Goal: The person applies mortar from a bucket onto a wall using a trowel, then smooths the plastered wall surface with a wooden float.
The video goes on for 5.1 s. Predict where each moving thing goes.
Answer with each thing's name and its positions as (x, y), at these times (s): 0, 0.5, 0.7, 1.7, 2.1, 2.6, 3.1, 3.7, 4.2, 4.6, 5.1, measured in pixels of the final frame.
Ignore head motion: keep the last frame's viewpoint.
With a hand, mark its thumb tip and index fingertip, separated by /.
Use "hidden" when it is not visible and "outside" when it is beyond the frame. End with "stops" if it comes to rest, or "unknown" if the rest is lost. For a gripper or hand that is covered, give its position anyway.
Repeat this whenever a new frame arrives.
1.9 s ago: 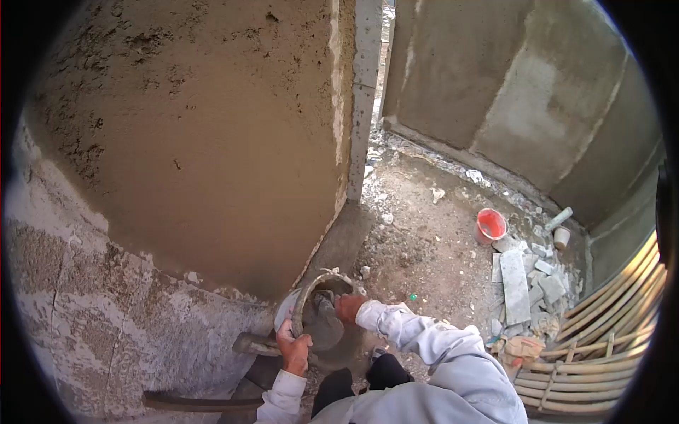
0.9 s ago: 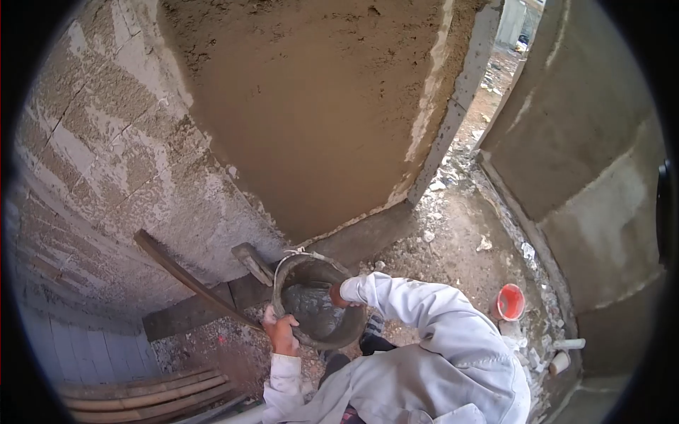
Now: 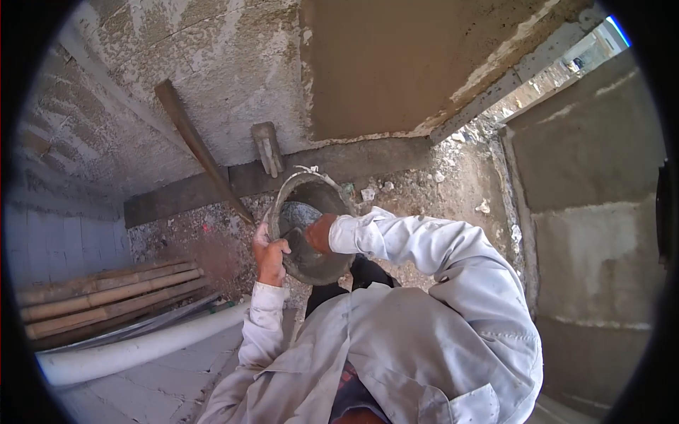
white mortar bucket: (312, 228) (320, 218) (341, 236) (357, 242) (351, 239) (343, 220) (337, 203) (330, 188) (324, 194) (302, 197) (289, 206)
wooden-handled steel trowel: (304, 230) (334, 242) (343, 258) (355, 252) (361, 236) (356, 254) (470, 173) (559, 106) (359, 201) (324, 226) (545, 107)
left hand: (286, 245)/(282, 222) (297, 232)/(291, 214) (318, 247)/(315, 227) (329, 254)/(328, 231) (329, 251)/(331, 225) (314, 233)/(313, 209) (302, 212)/(295, 200) (298, 202)/(288, 190) (290, 208)/(285, 194) (273, 215)/(268, 198) (258, 220)/(248, 210)
right hand: (316, 245)/(315, 237) (339, 254)/(346, 255) (339, 264)/(349, 268) (351, 257)/(359, 264) (359, 261)/(363, 258) (361, 257)/(368, 267) (467, 204)/(458, 188) (538, 74)/(545, 83) (360, 217)/(358, 220) (340, 239)/(333, 241) (531, 124)/(527, 108)

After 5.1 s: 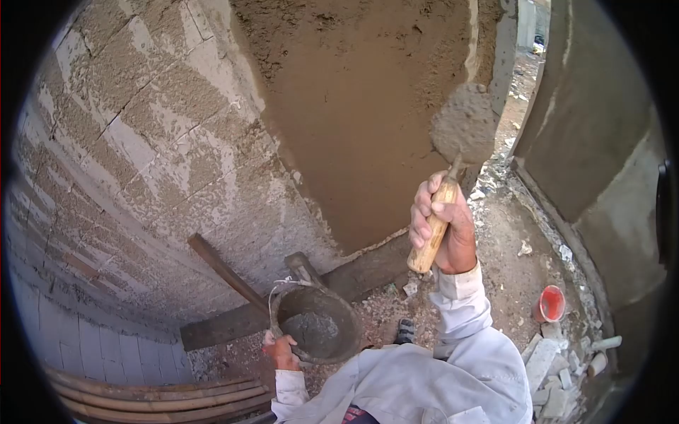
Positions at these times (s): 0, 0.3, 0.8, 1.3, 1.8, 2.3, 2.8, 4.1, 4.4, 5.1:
white mortar bucket: (315, 325) (315, 325) (332, 311) (326, 304) (325, 315) (330, 316) (332, 311) (331, 312) (326, 325) (321, 328)
wooden-handled steel trowel: (453, 175) (542, 78) (370, 276) (351, 312) (550, 104) (391, 172) (347, 326) (304, 210) (343, 329) (421, 183)
left hand: (291, 340)/(281, 333) (292, 340)/(280, 327) (306, 327)/(300, 318) (303, 318)/(296, 309) (300, 330)/(291, 324) (305, 333)/(296, 325) (311, 326)/(306, 312) (305, 332)/(295, 329) (310, 341)/(303, 333) (288, 340)/(283, 335)
right hand: (441, 205)/(438, 189) (499, 56)/(512, 59) (378, 293)/(380, 295) (367, 320)/(360, 322) (513, 102)/(521, 98) (398, 202)/(399, 185) (359, 331)/(356, 334) (332, 247)/(324, 233) (349, 340)/(351, 343) (413, 229)/(406, 208)

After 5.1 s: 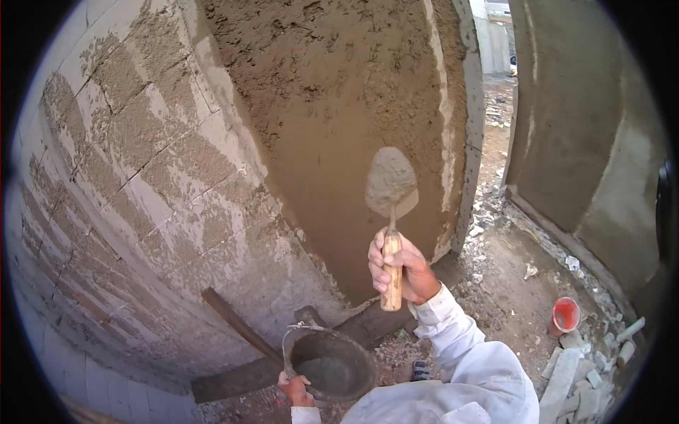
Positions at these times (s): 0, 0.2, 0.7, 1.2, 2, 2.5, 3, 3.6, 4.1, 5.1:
white mortar bucket: (331, 366) (331, 361) (337, 350) (326, 357) (334, 348) (337, 354) (338, 358) (334, 351) (340, 353) (383, 371)
wooden-handled steel trowel: (393, 224) (466, 110) (331, 201) (349, 380) (500, 110) (383, 150) (356, 379) (434, 203) (481, 66) (408, 379)
left hand: (301, 378)/(295, 373) (304, 378)/(298, 372) (311, 369)/(305, 363) (315, 366)/(312, 347) (301, 363)/(298, 359) (306, 372)/(303, 369) (326, 369)/(324, 357) (308, 367)/(301, 360) (316, 375)/(307, 368) (361, 397)/(350, 388)
right hand: (390, 259)/(384, 244) (425, 112)/(434, 108) (352, 230)/(344, 211) (350, 384)/(351, 386) (471, 121)/(476, 117) (397, 176)/(395, 162) (358, 384)/(358, 385) (435, 234)/(432, 223) (463, 80)/(472, 77) (425, 376)/(419, 382)

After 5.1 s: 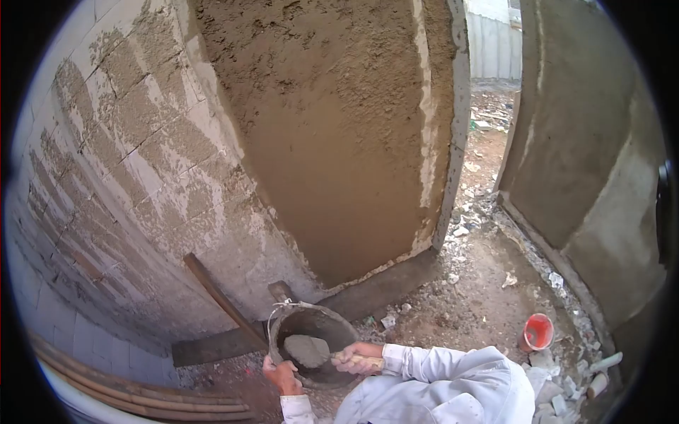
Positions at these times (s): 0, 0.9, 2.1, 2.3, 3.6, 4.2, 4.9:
white mortar bucket: (314, 346) (324, 315) (284, 334) (287, 331) (314, 329) stops
wooden-handled steel trowel: (330, 356) (476, 71) (315, 368) (315, 356) (351, 227) (327, 358) (425, 200)
left hand: (290, 365)/(282, 354) (297, 336)/(292, 330) (283, 352)/(279, 334) (271, 347)/(263, 329) (286, 352)/(281, 347) (299, 342)/(290, 321) (282, 344)/(279, 338)
right hand: (347, 358)/(340, 362) (446, 61)/(458, 63) (314, 367)/(312, 369) (330, 358)/(323, 361) (368, 248)/(362, 236) (328, 364)/(327, 365) (418, 231)/(417, 219)

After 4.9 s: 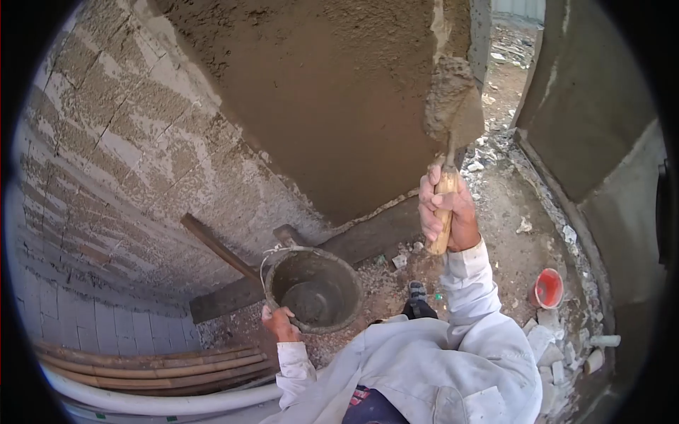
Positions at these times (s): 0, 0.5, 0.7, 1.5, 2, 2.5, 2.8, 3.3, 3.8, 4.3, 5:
white mortar bucket: (312, 290) (310, 297) (317, 295) (319, 294) (327, 285) (325, 300) (329, 300) (336, 290) (351, 279) (338, 271) (332, 299)
wooden-handled steel trowel: (449, 154) (447, 77) (345, 201) (336, 326) (360, 265) (488, 154) (390, 174) (345, 308) (348, 303) (485, 171) (365, 238)
left hand: (283, 311)/(279, 305) (285, 322)/(277, 319) (287, 319)/(281, 317) (313, 320)/(307, 298) (301, 308)/(293, 299) (294, 319)/(293, 315) (298, 321)/(298, 316) (312, 309)/(305, 291) (323, 295)/(323, 283) (304, 294)/(303, 285) (302, 318)/(301, 315)
right hand: (438, 198)/(438, 180) (435, 102)/(443, 96) (371, 224)/(362, 212) (339, 330)/(337, 331) (379, 286)/(367, 282) (451, 128)/(464, 130) (400, 195)/(400, 183) (357, 326)/(359, 319) (361, 314)/(358, 315) (466, 200)/(470, 187) (383, 258)/(378, 252)

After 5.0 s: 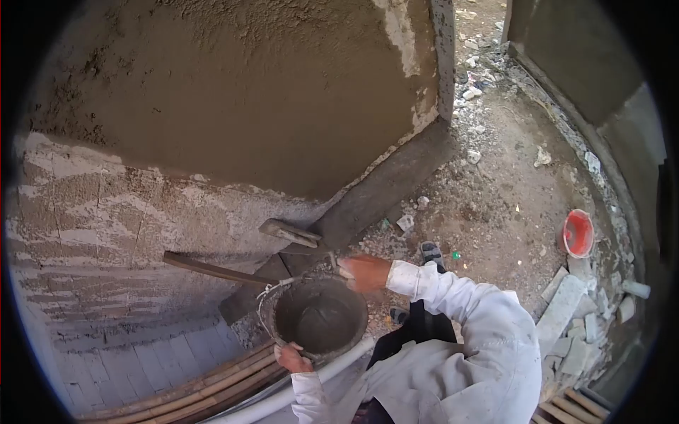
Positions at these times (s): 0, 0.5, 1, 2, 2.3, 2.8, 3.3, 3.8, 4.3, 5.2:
white mortar bucket: (317, 318) (330, 337) (348, 336) (342, 267) (369, 234) (354, 201) (349, 220) (316, 228) (293, 267) (304, 257)
wooden-handled steel trowel: (326, 258) (348, 333) (340, 359) (383, 141) (387, 212) (379, 227) (349, 262) (471, 141) (340, 75) (300, 291)
left hand: (288, 346)/(286, 345) (298, 358)/(288, 336) (308, 348)/(303, 330) (305, 295)/(303, 296) (332, 258)/(333, 248) (310, 226)/(306, 196) (309, 242)/(307, 222) (270, 252)/(266, 247) (253, 294)/(251, 294) (268, 274)/(263, 264)
right hand: (353, 281)/(347, 270) (368, 354)/(366, 339) (360, 371)/(353, 370) (394, 166)/(393, 149) (400, 235)/(399, 226) (397, 244)/(395, 224) (360, 269)/(355, 274) (455, 212)/(447, 175) (356, 102)/(358, 88) (319, 300)/(313, 303)

